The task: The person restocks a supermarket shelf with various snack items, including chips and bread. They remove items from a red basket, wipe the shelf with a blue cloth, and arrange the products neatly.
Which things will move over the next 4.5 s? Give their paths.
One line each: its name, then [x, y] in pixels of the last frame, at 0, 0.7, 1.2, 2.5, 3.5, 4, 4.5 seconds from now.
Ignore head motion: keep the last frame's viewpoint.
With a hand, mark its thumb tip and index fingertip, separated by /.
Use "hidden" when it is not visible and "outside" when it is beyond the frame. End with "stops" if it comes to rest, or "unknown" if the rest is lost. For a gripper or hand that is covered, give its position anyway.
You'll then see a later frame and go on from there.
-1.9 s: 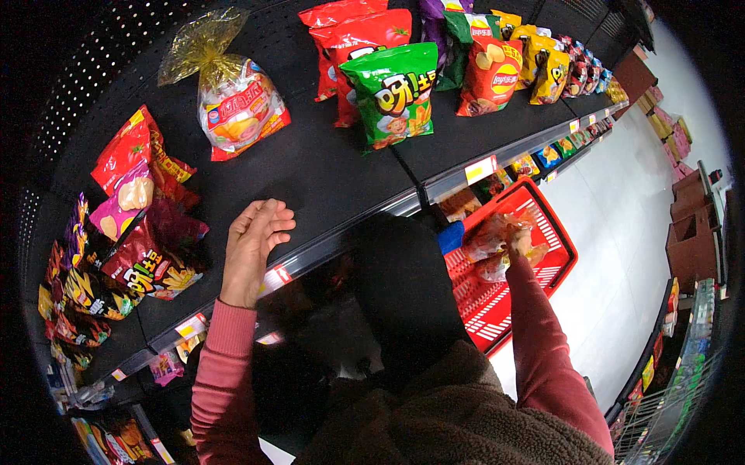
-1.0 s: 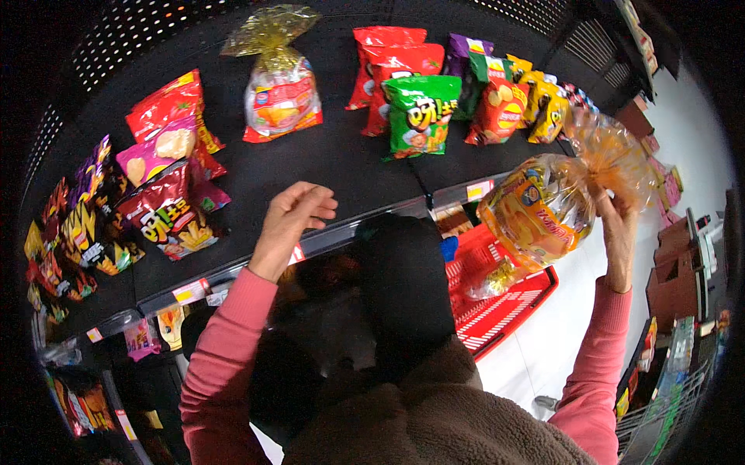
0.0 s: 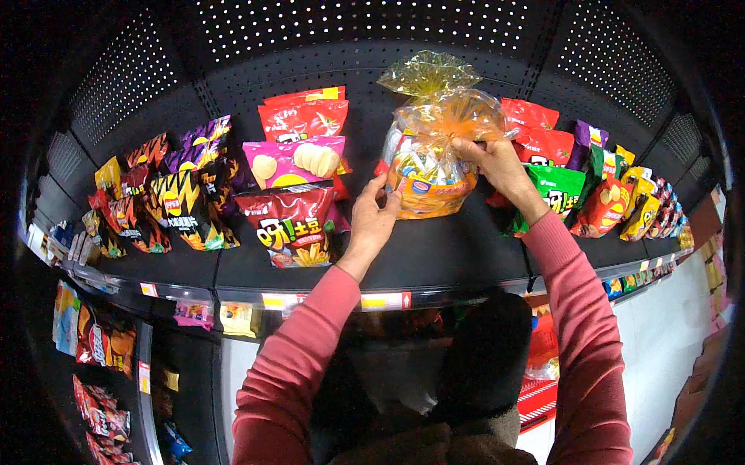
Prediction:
orange bread bag with tied top: [432, 172] [428, 171] [428, 170] [432, 110] stops
yellow cake bag with gold tied top: [542, 370] hidden hidden [543, 364] [534, 249] [449, 215] [449, 210]
left hand: [398, 194]/[387, 176] [396, 207]/[384, 190] [396, 205]/[380, 184] [407, 243]/[407, 251] [459, 288]/[448, 218] [429, 253]/[407, 208] [420, 256]/[397, 214]
right hand: [455, 144]/[454, 134] [454, 201]/[463, 181] [452, 203]/[463, 189] [568, 362]/[564, 365] [625, 195]/[614, 187] [496, 157]/[485, 150] [488, 253]/[500, 212]

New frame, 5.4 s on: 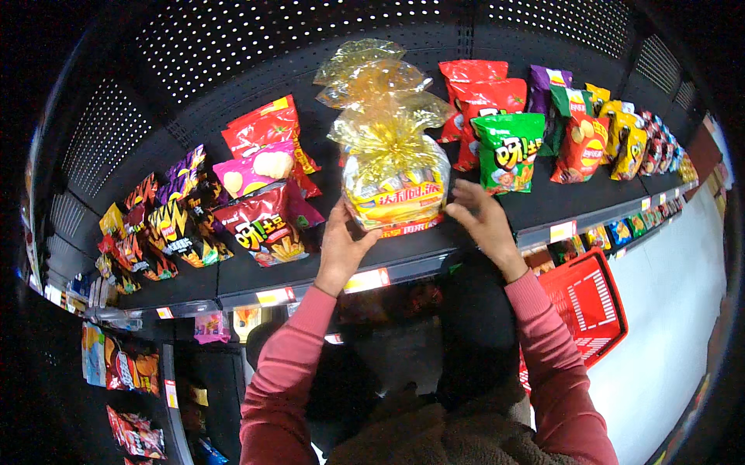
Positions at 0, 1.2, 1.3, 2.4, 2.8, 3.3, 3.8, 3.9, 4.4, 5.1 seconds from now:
left hand: [378, 231]/[349, 199] [472, 357]/[478, 353] [475, 356]/[480, 354] [471, 357]/[475, 360] [491, 347]/[493, 348] [513, 339]/[508, 338] [510, 344]/[509, 344] [508, 338]/[508, 341] [593, 320]/[596, 315] [685, 321]/[706, 282]
right hand: [454, 205]/[461, 183] [560, 326]/[557, 319] [560, 325]/[559, 318] [551, 329]/[554, 319] [538, 334]/[546, 321] [544, 332]/[552, 319] [547, 327]/[553, 315] [539, 323]/[545, 311] [536, 322]/[542, 304] [579, 189]/[578, 177]

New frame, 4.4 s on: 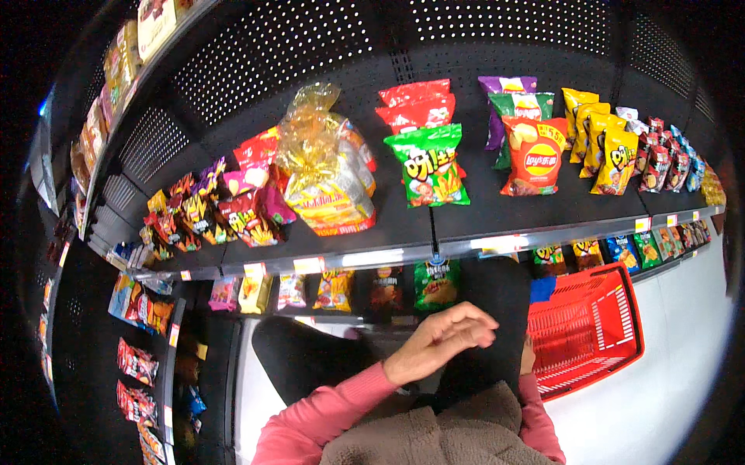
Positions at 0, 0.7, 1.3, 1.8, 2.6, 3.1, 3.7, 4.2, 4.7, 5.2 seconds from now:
bright green potato snack bag: [430, 166] [430, 166] [423, 164] [458, 157] [568, 343] [547, 374] [543, 361] stops
red potato snack bag: [417, 119] [417, 119] [417, 119] [417, 119] [417, 119] [417, 119] [417, 119] [417, 119] [421, 143] [463, 154]
left hand: [475, 335]/[487, 332] [220, 248]/[311, 248] [196, 242]/[265, 260] [258, 255]/[287, 309] [299, 364]/[370, 369] [301, 343]/[344, 375] [270, 336]/[298, 358] [240, 326]/[252, 345] [229, 318]/[234, 322] [316, 307]/[329, 284]
right hand: [508, 345]/[519, 328] [496, 196]/[494, 183] [435, 143]/[426, 129] [504, 139]/[504, 134] [584, 341]/[593, 326] [557, 371]/[566, 365] [557, 285]/[563, 273] [436, 113]/[427, 97] [424, 103]/[425, 97] [516, 109]/[520, 102]

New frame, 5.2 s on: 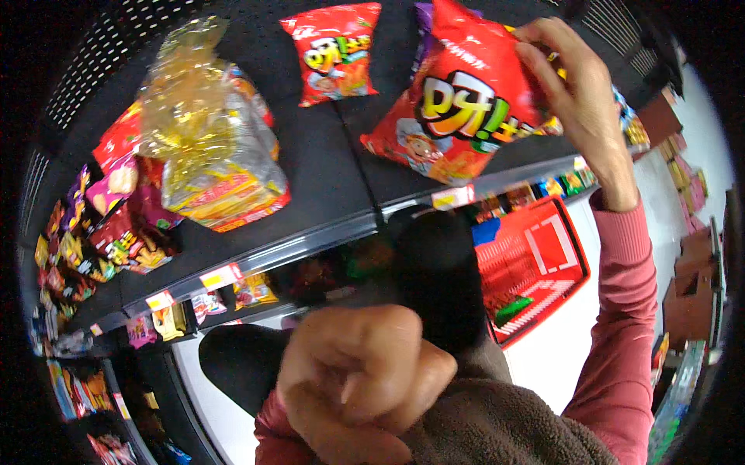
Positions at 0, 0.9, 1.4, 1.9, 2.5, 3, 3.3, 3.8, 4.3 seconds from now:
red potato snack bag: [460, 102] [510, 272] [496, 283] [504, 288] stops
red potato snack bag: [334, 53] [334, 53] [334, 53] [334, 53] [334, 53] [331, 60] [344, 63] [538, 158] [539, 240]
left hand: outside/[355, 411] [428, 403]/[461, 391] [388, 366]/[408, 399] [417, 409]/[427, 394] outside outside outside outside outside
right hand: [523, 52]/[522, 43] [528, 266]/[530, 252] [511, 274]/[516, 265] [514, 198]/[517, 181] [350, 24]/[339, 6] [339, 18]/[335, 11] [376, 12]/[381, 7] [591, 121]/[589, 104] [567, 223]/[570, 214]

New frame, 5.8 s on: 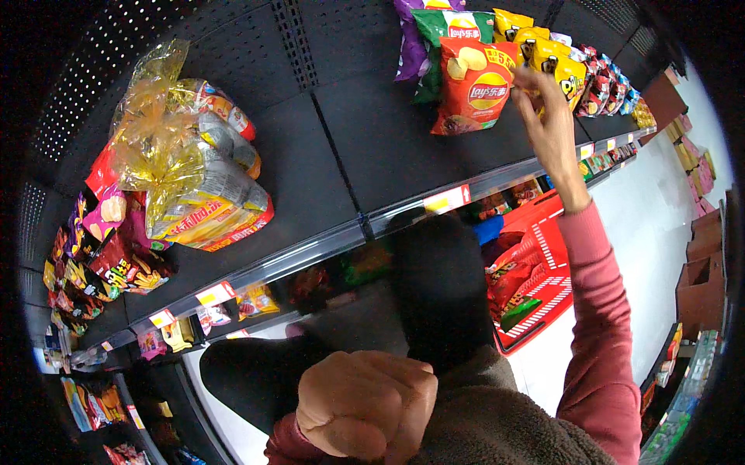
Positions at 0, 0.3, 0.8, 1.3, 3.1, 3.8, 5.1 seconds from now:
red Lay's chip bag: [476, 87] [473, 86] [521, 100] [583, 244] [557, 269] stops
dark green Lay's chip bag: [445, 41] [445, 41] [445, 41] [445, 41] [445, 41] [543, 84] [544, 251]
left hand: [333, 446]/[373, 442] outside outside outside [497, 397]/[499, 380] [516, 412]/[516, 391] [585, 416]/[568, 416]
right hand: [521, 94]/[515, 72] [492, 55]/[478, 34] [568, 76]/[567, 65] [607, 233]/[607, 231] [465, 23]/[453, 2] [574, 59]/[575, 51] [566, 244]/[567, 247]

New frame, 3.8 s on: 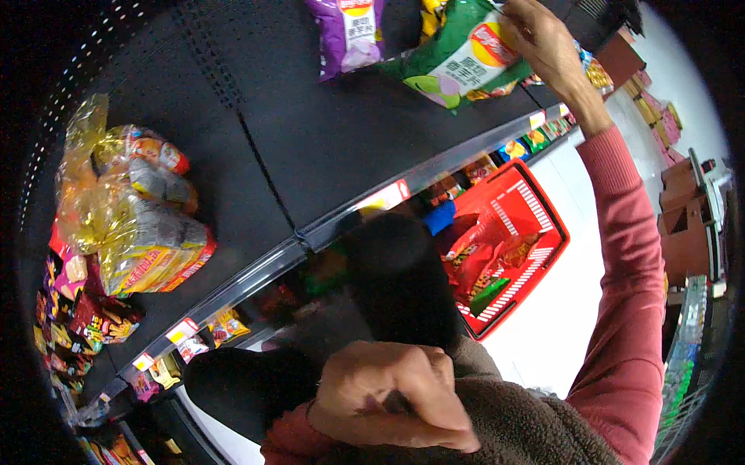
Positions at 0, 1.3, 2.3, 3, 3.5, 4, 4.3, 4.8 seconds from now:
dark green Lay's chip bag: [468, 58] [508, 225] [498, 229] stops
purple Lay's chip bag: [349, 33] [349, 33] [349, 33] [358, 34] [498, 86] [541, 188] [521, 200] [500, 208]
left hand: [458, 435]/[449, 418] [526, 449]/[514, 440] outside outside [426, 464]/[475, 442] outside outside outside
right hand: [508, 25]/[509, 17] [530, 216]/[531, 218] [416, 33]/[412, 22] outside [540, 36]/[539, 18] [568, 170]/[569, 171] [547, 184]/[547, 187] [515, 203]/[516, 205]

